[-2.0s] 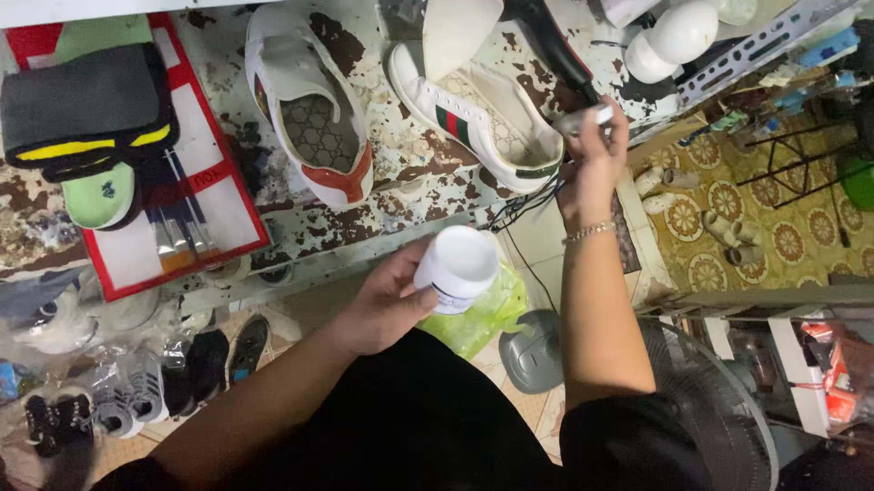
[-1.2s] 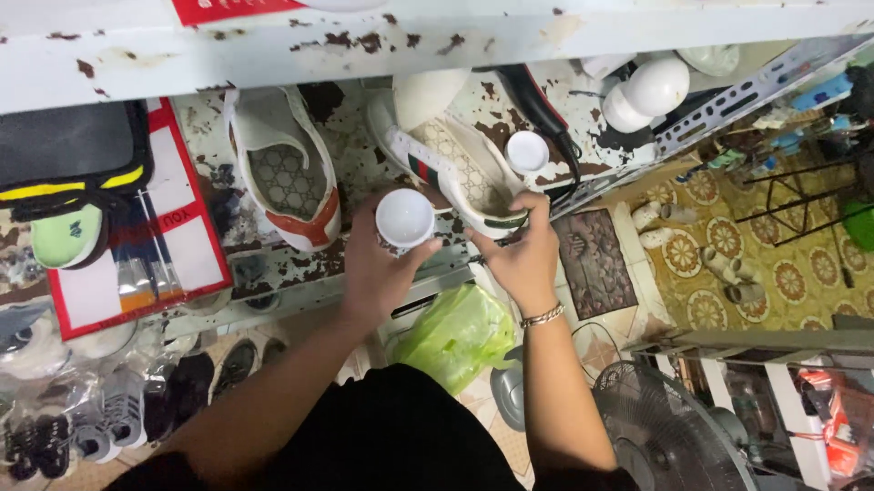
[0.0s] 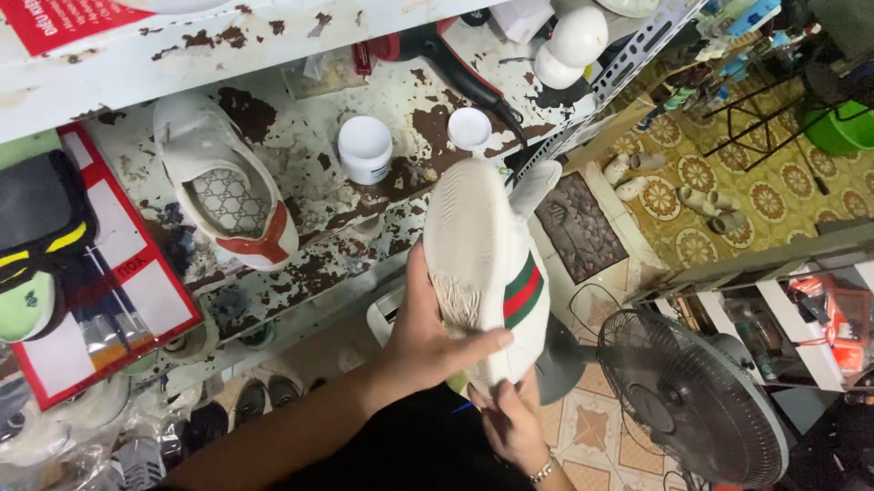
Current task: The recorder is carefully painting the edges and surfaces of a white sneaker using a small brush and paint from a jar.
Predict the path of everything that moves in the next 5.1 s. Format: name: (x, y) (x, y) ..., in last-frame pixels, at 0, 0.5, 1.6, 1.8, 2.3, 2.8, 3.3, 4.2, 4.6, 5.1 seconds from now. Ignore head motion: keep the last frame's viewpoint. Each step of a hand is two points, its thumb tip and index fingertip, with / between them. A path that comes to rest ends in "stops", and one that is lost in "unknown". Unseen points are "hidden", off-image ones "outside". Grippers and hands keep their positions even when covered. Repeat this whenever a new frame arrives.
white sneaker with gold bee and green heel: (485, 273) (398, 321) (323, 383) (293, 380) (274, 379) (272, 379) (319, 366) (459, 323) (453, 336) (449, 339)
small blue paintbrush: (463, 406) (490, 404) (549, 263) (523, 183) (437, 131) (420, 135) (468, 168) (552, 364) (554, 381) (565, 372)
left hand: (503, 336)/(457, 231) (422, 365)/(414, 284) (356, 421)/(319, 330) (343, 425)/(312, 318) (334, 447)/(348, 358) (336, 457)/(326, 333) (351, 427)/(359, 360) (458, 378)/(468, 308) (457, 386)/(467, 313) (456, 391)/(463, 320)
right hand: (508, 387)/(508, 341) (553, 352)/(534, 359) (547, 235)/(516, 208) (511, 163)/(487, 166) (426, 123)/(446, 116) (398, 133)/(408, 131) (470, 162)/(480, 163) (562, 354)/(565, 358) (553, 372)/(565, 377) (561, 364)/(574, 367)

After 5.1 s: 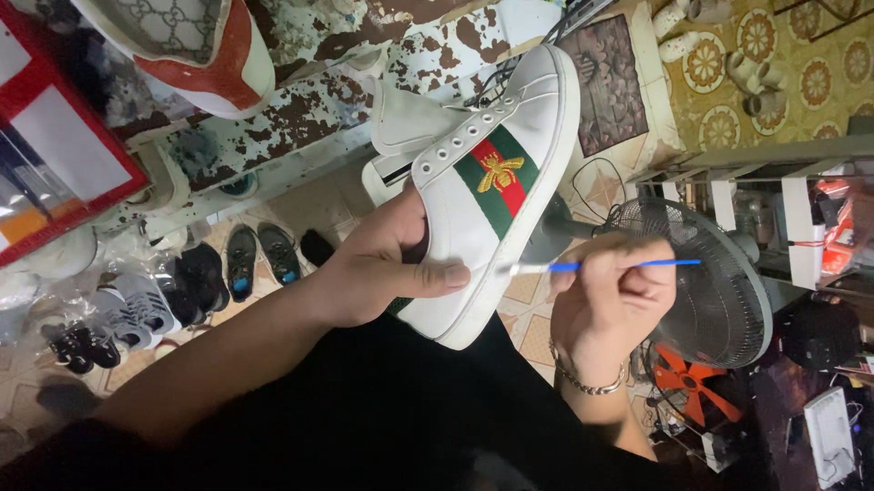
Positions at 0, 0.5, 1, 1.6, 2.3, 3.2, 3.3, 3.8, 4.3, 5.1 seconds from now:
white sneaker with gold bee and green heel: (488, 195) (486, 196) (471, 197) (412, 203) (374, 209) (403, 195) (418, 201) (450, 216) (453, 224) (436, 228)
small blue paintbrush: (598, 266) (594, 275) (581, 284) (535, 251) outside (548, 187) (558, 191) (588, 239) (600, 255) (583, 267)
left hand: (463, 272)/(481, 187) (460, 263)/(476, 188) (447, 265)/(464, 188) (392, 263)/(411, 183) (353, 253)/(372, 190) (374, 220)/(406, 193) (387, 226)/(420, 200) (411, 248)/(444, 204) (415, 265)/(451, 208) (402, 267)/(432, 225)
right hand: (596, 257)/(610, 262) (585, 265)/(608, 268) (553, 276)/(585, 283) (529, 234)/(560, 235) outside (560, 174)/(568, 187) (570, 183)/(578, 194) (603, 232)/(615, 232) (602, 251)/(620, 260) (583, 257)/(605, 270)

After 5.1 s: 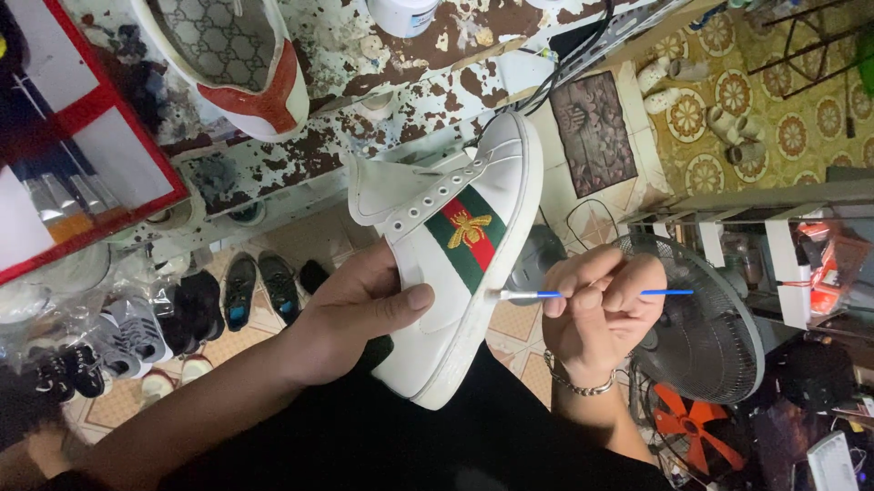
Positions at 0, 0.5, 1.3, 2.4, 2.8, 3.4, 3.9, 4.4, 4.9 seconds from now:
white sneaker with gold bee and green heel: (456, 256) (432, 253) (396, 243) (443, 262) (444, 265) (450, 265) (451, 266) (447, 271) (435, 262)
small blue paintbrush: (593, 293) (595, 236) outside (616, 244) (626, 244) (626, 259) (648, 232) (635, 259) (655, 198)
left hand: (426, 293)/(451, 254) (404, 280)/(427, 244) (375, 261)/(400, 226) (397, 310)/(430, 270) (397, 314)/(433, 277) (403, 315)/(437, 277) (406, 316)/(437, 270) (401, 320)/(433, 277) (394, 314)/(428, 269)
right hand: (593, 284)/(613, 296) (597, 229)/(615, 251) outside (615, 230)/(637, 241) (626, 239)/(642, 253) (635, 246)/(654, 257) (645, 220)/(659, 244) (640, 241)/(671, 250) (646, 184)/(655, 214)

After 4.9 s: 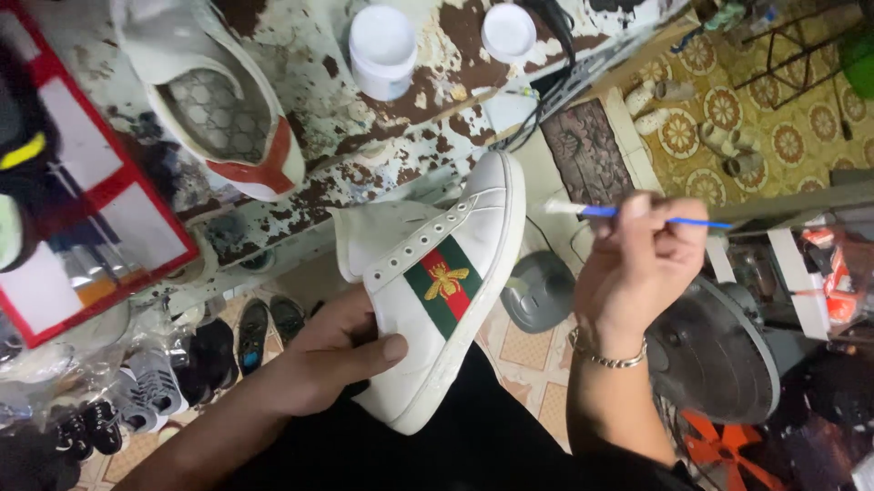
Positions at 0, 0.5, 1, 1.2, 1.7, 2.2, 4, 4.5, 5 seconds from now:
white sneaker with gold bee and green heel: (438, 291) (403, 268) (388, 265) (398, 254) (440, 276) (440, 280) (373, 276) (384, 273) (360, 297)
small blue paintbrush: (638, 215) (450, 3) (495, 30) (567, 105) (617, 183) (626, 212) hidden hidden (534, 36)
left hand: (402, 343)/(432, 298) (385, 300)/(403, 273) (378, 286)/(391, 260) (381, 276)/(393, 248) (415, 305)/(432, 270) (410, 312)/(428, 273) (375, 327)/(372, 280) (392, 331)/(387, 277) (358, 348)/(354, 312)
right hand: (628, 203)/(641, 230) (421, 4)/(442, 2) (498, 8)/(506, 27) (571, 90)/(579, 104) (623, 176)/(639, 186) (627, 206)/(639, 225) unknown

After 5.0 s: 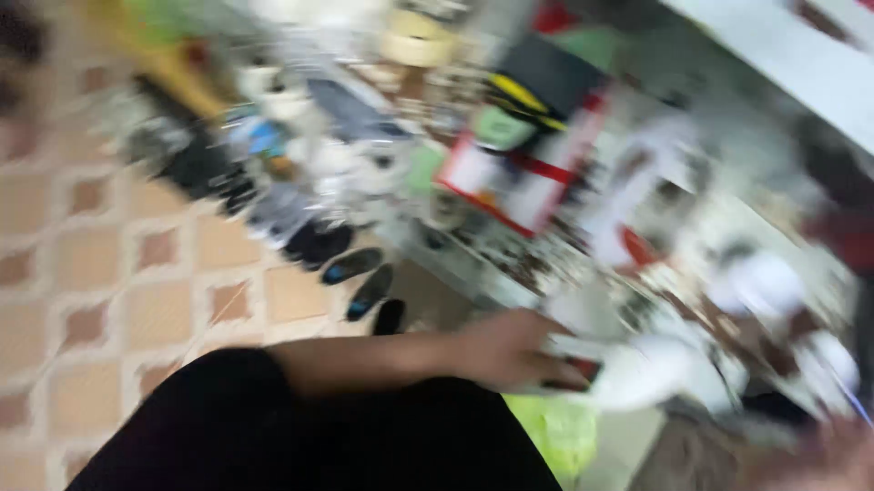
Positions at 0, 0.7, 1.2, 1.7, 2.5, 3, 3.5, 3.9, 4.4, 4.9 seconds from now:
white sneaker with gold bee and green heel: (615, 368) (591, 362) (607, 379) (618, 428) (624, 445) (614, 434) (624, 443) (644, 453) stops
small blue paintbrush: (847, 396) (811, 337) (831, 475) outside outside outside outside outside outside outside
left hand: (572, 386)/(583, 363) (567, 367)/(576, 350) (584, 376)/(594, 368) (578, 419)/(593, 410) (585, 434)/(606, 426) (577, 421)/(597, 413) (597, 429)/(613, 420) (628, 441)/(638, 431) stops
right hand: (852, 427)/(836, 422) (804, 320)/(814, 334) (848, 479)/(857, 488) outside outside outside outside outside outside outside

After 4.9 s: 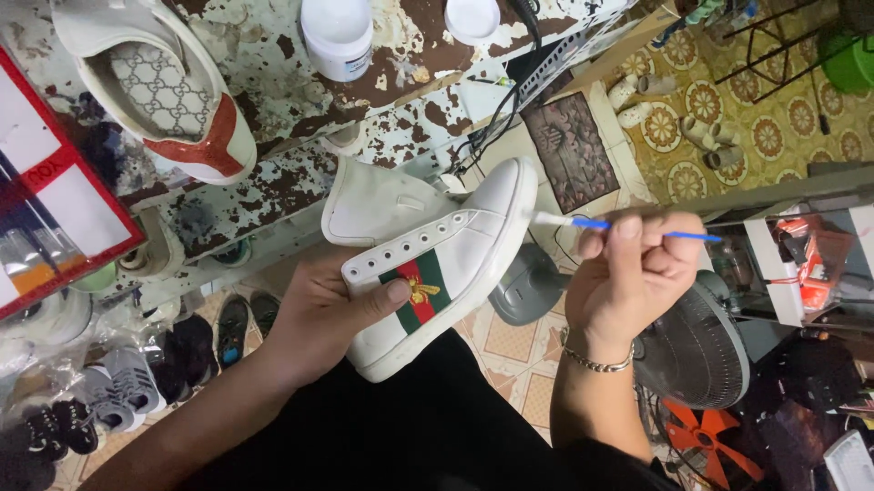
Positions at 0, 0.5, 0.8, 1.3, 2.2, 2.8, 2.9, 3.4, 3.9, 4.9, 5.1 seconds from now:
white sneaker with gold bee and green heel: (436, 271) (431, 268) (426, 271) (417, 256) (378, 249) (419, 241) (430, 242) (465, 233) (465, 232) (440, 239) (443, 240)
small blue paintbrush: (624, 228) (627, 222) (634, 211) (632, 165) outside (539, 273) (541, 280) (573, 285) (574, 289) (555, 321) (578, 301)
left hand: (403, 289)/(419, 259) (396, 288)/(412, 257) (391, 291)/(408, 261) (395, 268)/(407, 244) (337, 217)/(384, 227) (397, 215)/(426, 211) (411, 221)/(441, 218) (440, 241)/(471, 235) (438, 240)/(467, 233) (422, 218)/(450, 214) (421, 216)/(447, 213)
right hand: (627, 219)/(647, 234) (630, 209)/(648, 225) (636, 203)/(652, 217) (636, 159)/(651, 171) outside (548, 265)/(560, 264) (547, 274)/(561, 274) (573, 281)/(587, 286) (575, 280)/(592, 292) (546, 308)/(577, 314) (564, 296)/(594, 301)

